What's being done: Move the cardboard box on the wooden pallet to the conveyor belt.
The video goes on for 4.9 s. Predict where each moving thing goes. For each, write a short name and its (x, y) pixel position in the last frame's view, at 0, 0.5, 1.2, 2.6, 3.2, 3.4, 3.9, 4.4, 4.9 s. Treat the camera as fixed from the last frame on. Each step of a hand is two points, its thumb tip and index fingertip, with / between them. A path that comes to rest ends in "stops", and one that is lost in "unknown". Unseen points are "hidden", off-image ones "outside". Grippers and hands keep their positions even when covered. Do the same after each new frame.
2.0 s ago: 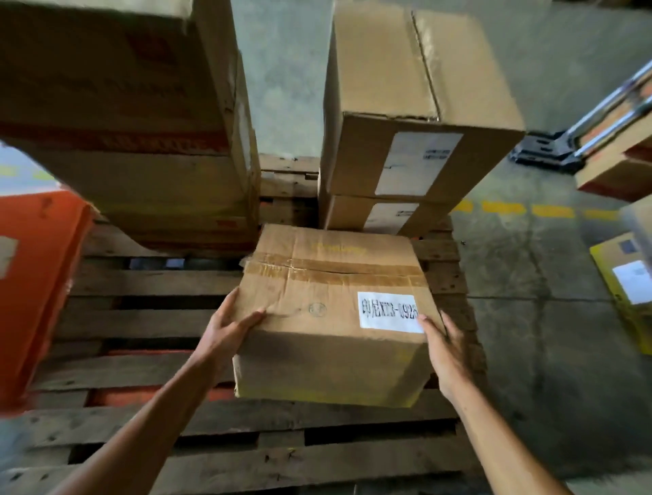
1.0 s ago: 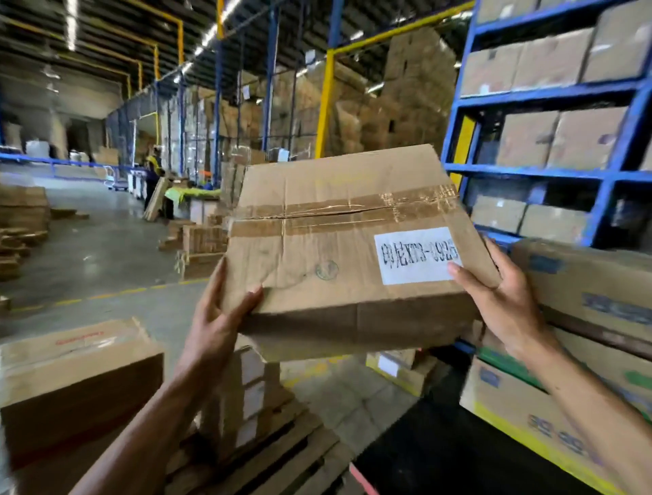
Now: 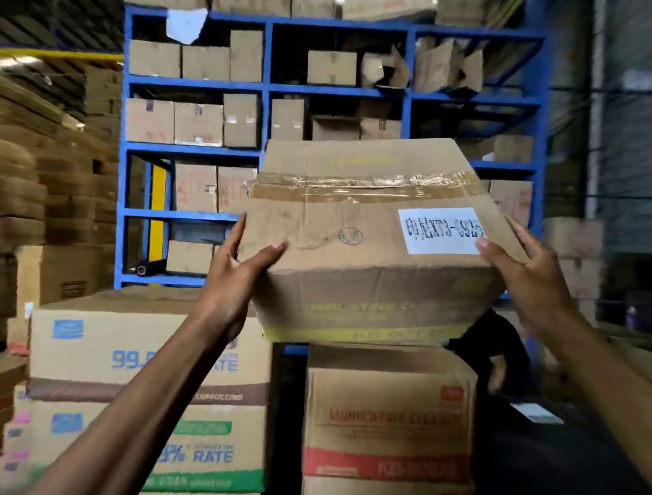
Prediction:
cardboard box with yellow stripe: (372, 240) (402, 313) (405, 310) hidden hidden hidden hidden hidden (319, 320)
left hand: (288, 246)/(255, 210) (340, 257)/(330, 250) (337, 296)/(330, 280) unknown
right hand: (477, 239)/(493, 208) (463, 260)/(461, 262) (454, 293)/(477, 279) unknown

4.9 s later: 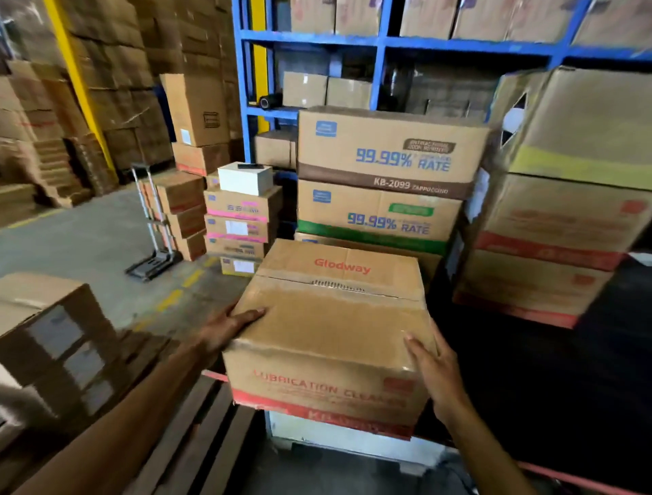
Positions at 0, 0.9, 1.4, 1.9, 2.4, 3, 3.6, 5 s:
Glodway box with red stripe: (334, 332) (312, 289) (255, 296) stops
taped cardboard box with yellow stripe: outside outside outside outside outside outside (65, 70) (308, 226)
left hand: (270, 309)/(262, 306) (260, 269)/(244, 262) outside outside outside outside outside (241, 181)/(251, 174)
right hand: (404, 333)/(419, 312) (379, 297)/(390, 289) (97, 317)/(99, 294) outside outside outside (207, 94)/(231, 85) (386, 202)/(391, 205)

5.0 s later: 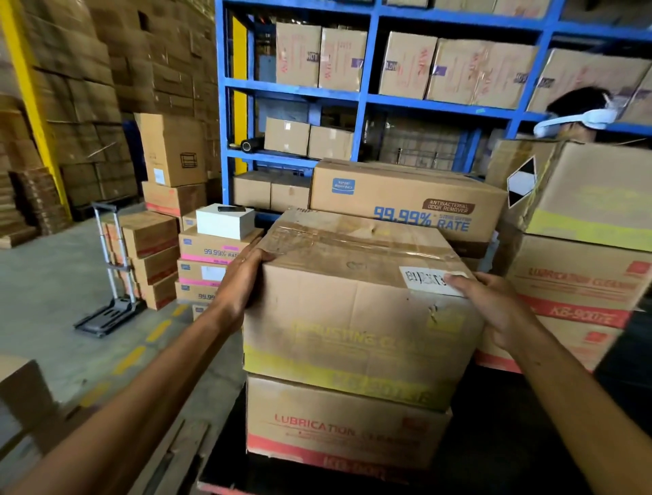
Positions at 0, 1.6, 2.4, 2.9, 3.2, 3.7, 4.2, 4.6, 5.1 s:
taped cardboard box with yellow stripe: (357, 306) hidden hidden hidden hidden (379, 332) stops
Glodway box with red stripe: outside outside outside hidden hidden (144, 68) (389, 207) (375, 201) (374, 203)
right hand: (442, 276)/(443, 277) outside outside outside outside (355, 15)/outside (569, 82)/(524, 102) (529, 99)/(501, 132) (454, 124)/(447, 101)

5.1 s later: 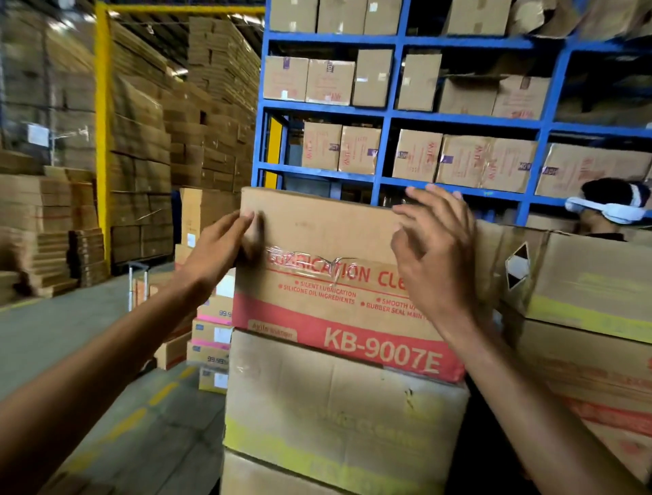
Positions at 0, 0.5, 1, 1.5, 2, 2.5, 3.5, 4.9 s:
Glodway box with red stripe: (351, 284) (263, 263) stops
left hand: (249, 211)/(251, 206) outside outside outside outside outside unknown
right hand: (401, 227)/(397, 208) outside/(5, 445) outside outside/(7, 405) outside outside unknown

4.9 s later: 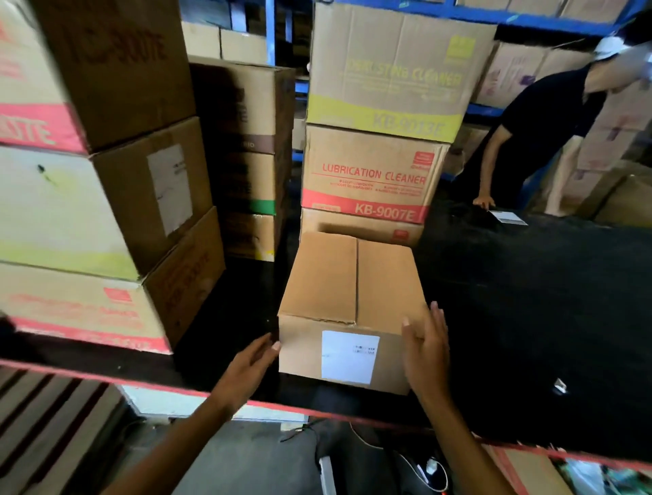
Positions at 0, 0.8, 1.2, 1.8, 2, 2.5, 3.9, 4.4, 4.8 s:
plain cardboard box with white label: (351, 308) hidden hidden hidden hidden hidden (332, 352) stops
plain cardboard box with white label: outside outside outside outside outside outside outside (91, 483) (325, 226)
left hand: (279, 345)/(278, 332) outside outside outside outside outside outside outside (248, 204)/(248, 167)
right hand: (406, 321)/(422, 305) outside outside outside outside outside outside outside (425, 221)/(441, 197)

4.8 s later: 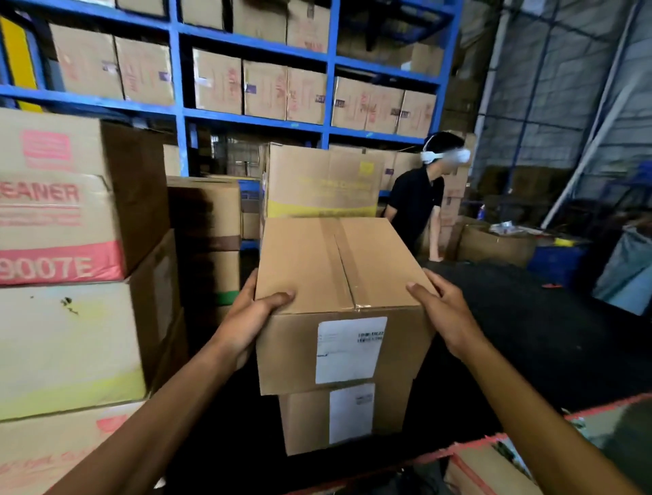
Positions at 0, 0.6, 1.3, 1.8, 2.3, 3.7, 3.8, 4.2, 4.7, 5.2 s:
plain cardboard box with white label: (341, 296) (354, 305) (362, 304) hidden hidden hidden hidden hidden hidden hidden
left hand: (295, 291)/(281, 265) (317, 290)/(309, 275) (296, 292)/(278, 289) outside unknown
right hand: (409, 279)/(413, 264) (402, 278)/(404, 274) (391, 271)/(389, 262) outside outside outside outside unknown

